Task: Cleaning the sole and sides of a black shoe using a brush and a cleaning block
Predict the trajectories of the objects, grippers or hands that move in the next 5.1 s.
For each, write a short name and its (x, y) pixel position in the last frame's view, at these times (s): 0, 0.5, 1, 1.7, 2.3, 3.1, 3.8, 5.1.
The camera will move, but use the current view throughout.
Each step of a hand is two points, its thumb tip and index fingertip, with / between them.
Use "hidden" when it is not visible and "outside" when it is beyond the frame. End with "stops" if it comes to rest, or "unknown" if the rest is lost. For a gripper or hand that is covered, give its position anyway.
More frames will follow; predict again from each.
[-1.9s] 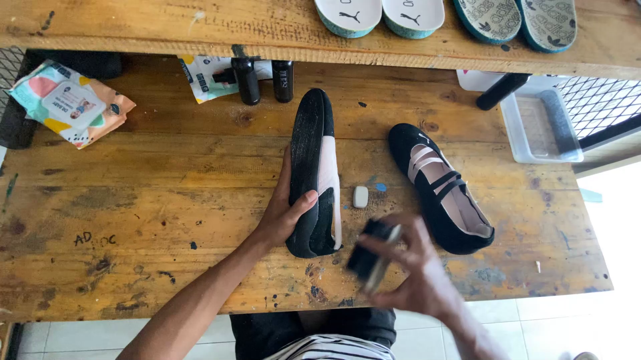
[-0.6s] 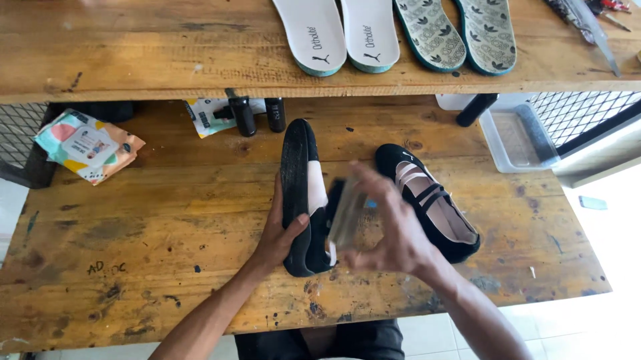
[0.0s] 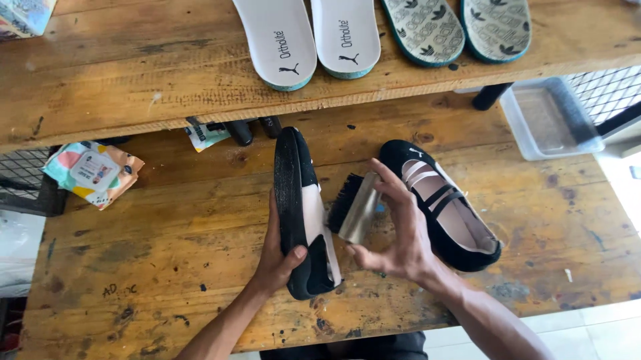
black and pink flat shoe: (302, 215) (304, 223) (312, 229) (318, 257) (312, 255) (312, 248) (310, 231) (287, 218)
wooden brush with black bristles: (355, 207) (352, 253) (376, 220) (367, 216) (398, 158) (377, 204) (380, 210) (316, 245)
left hand: (302, 247)/(274, 188) (310, 273)/(274, 201) (307, 282)/(284, 199) (292, 301)/(310, 212) (284, 282)/(324, 228) (289, 284)/(306, 202) (302, 270)/(287, 196) (284, 246)/(266, 183)
right hand: (347, 251)/(377, 183) (354, 309)/(377, 234) (376, 285)/(420, 202) (434, 191)/(375, 200) (380, 179)/(425, 129) (361, 240)/(414, 197) (368, 271)/(428, 201) (312, 282)/(339, 235)

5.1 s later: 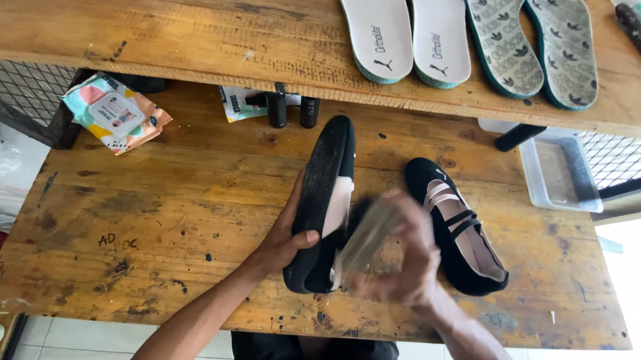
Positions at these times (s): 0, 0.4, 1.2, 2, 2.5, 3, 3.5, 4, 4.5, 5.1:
wooden brush with black bristles: (365, 235) (374, 220) (368, 226) (370, 229) (370, 231) (365, 235) (367, 231) (367, 233) (379, 222) (391, 194)
left hand: (318, 231)/(304, 167) (307, 215)/(293, 161) (310, 219)/(295, 164) (317, 228)/(299, 168) (320, 232)/(302, 170) (319, 228)/(303, 169) (322, 222)/(305, 168) (315, 208)/(311, 163) (330, 217)/(307, 167) (309, 202)/(330, 185)
right hand: (347, 271)/(398, 229) (349, 262)/(408, 214) (357, 275)/(401, 216) (358, 277)/(406, 217) (357, 280)/(404, 219) (350, 283)/(395, 222) (353, 275)/(394, 215) (357, 279)/(404, 215) (357, 269)/(414, 221) (369, 223)/(409, 173)

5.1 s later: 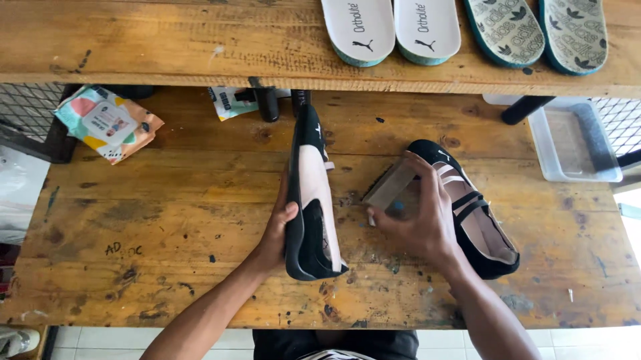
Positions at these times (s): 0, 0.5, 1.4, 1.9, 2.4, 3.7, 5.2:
black and pink flat shoe: (311, 195) (305, 190) (307, 192) (316, 202) (314, 203) (315, 204) (337, 199)
small white cleaning block: (372, 219) (372, 219) (373, 217) (373, 219) (372, 218) (482, 233) (374, 225)
left hand: (302, 199)/(325, 179) (289, 188)/(283, 149) (307, 204)/(287, 155) (308, 211)/(300, 161) (305, 206)/(295, 166) (306, 205)/(300, 160) (337, 201)/(324, 158)
right hand: (367, 215)/(406, 160) (365, 214)/(385, 196) (376, 225)/(370, 216) (377, 229)/(368, 212) (369, 226)/(360, 208) (461, 225)/(472, 219) (365, 234)/(371, 217)

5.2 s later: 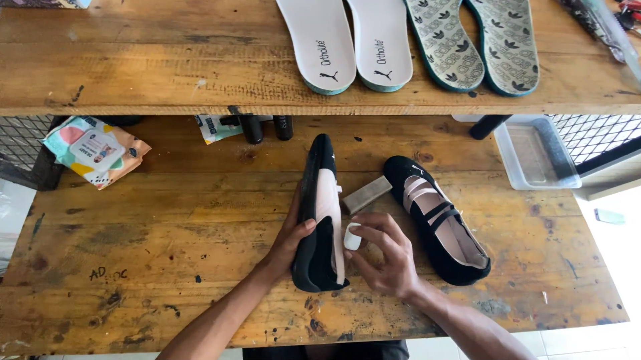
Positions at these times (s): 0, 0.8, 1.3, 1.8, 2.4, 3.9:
small white cleaning block: (353, 237) (322, 263) (329, 246) (328, 245) (331, 252) (325, 255)
right hand: (346, 247)/(351, 230) (320, 280)/(318, 259) (327, 261)/(334, 253) (329, 261)/(335, 257) (329, 265)/(326, 250) (323, 266)/(326, 255)

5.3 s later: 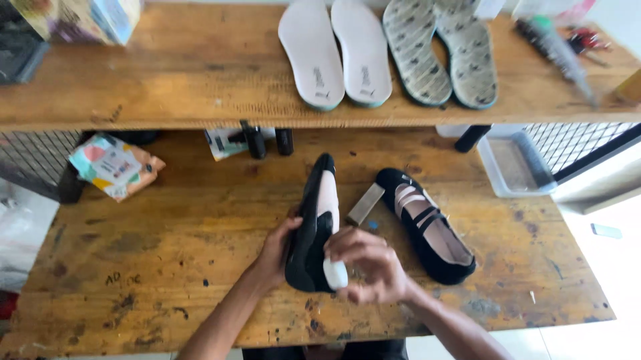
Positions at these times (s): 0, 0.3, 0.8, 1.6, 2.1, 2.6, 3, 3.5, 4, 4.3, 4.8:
black and pink flat shoe: (316, 226) (306, 250) (305, 256) (321, 315) (323, 316) (324, 306) (321, 300) (326, 299) (325, 301) (328, 303) (330, 303)
small white cleaning block: (335, 273) (334, 310) (336, 288) (378, 349) (378, 331) outside (382, 331) (381, 309) (369, 345) (373, 342) (380, 357)
left hand: (302, 215)/(316, 215) (284, 239)/(311, 219) (297, 341)/(282, 312) (285, 314)/(288, 281) (310, 318)/(291, 283) (328, 333)/(300, 286) (335, 319)/(293, 286) (329, 319)/(304, 294) (337, 320)/(301, 293) (337, 327)/(300, 290) (316, 308)/(293, 291)
right hand: (339, 297)/(332, 264) (344, 337)/(331, 292) (335, 320)/(341, 270) outside/(382, 330) outside/(384, 319) outside/(378, 359) (364, 353)/(384, 337) (368, 335)/(387, 319) outside/(375, 347) outside/(379, 344) outside/(386, 354)

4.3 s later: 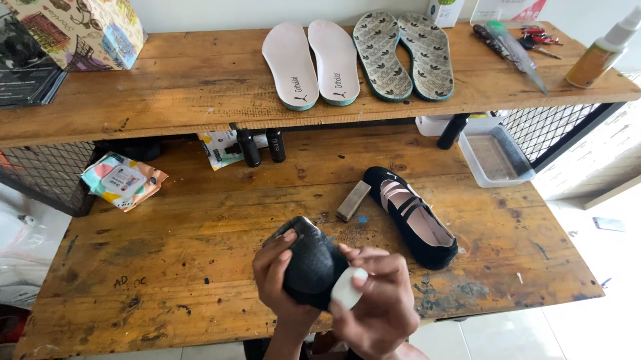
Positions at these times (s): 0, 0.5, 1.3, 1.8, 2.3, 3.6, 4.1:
black and pink flat shoe: (311, 263) (313, 265) (310, 275) (310, 278) (311, 280) (305, 269) (316, 269)
small white cleaning block: (348, 288) (354, 300) (343, 291) (341, 279) (343, 291) (343, 266) (352, 264)
left hand: (320, 284)/(286, 253) (302, 271)/(279, 255) (291, 271)/(288, 250) (290, 276)/(288, 254) (297, 288)/(289, 256) (276, 270)/(277, 241) (295, 270)/(294, 247)
right hand: (333, 312)/(353, 289) (341, 318)/(360, 297) (340, 308)/(348, 279) (338, 300)/(348, 274) (341, 319)/(343, 282) (340, 294)/(347, 261) (346, 293)/(356, 262)

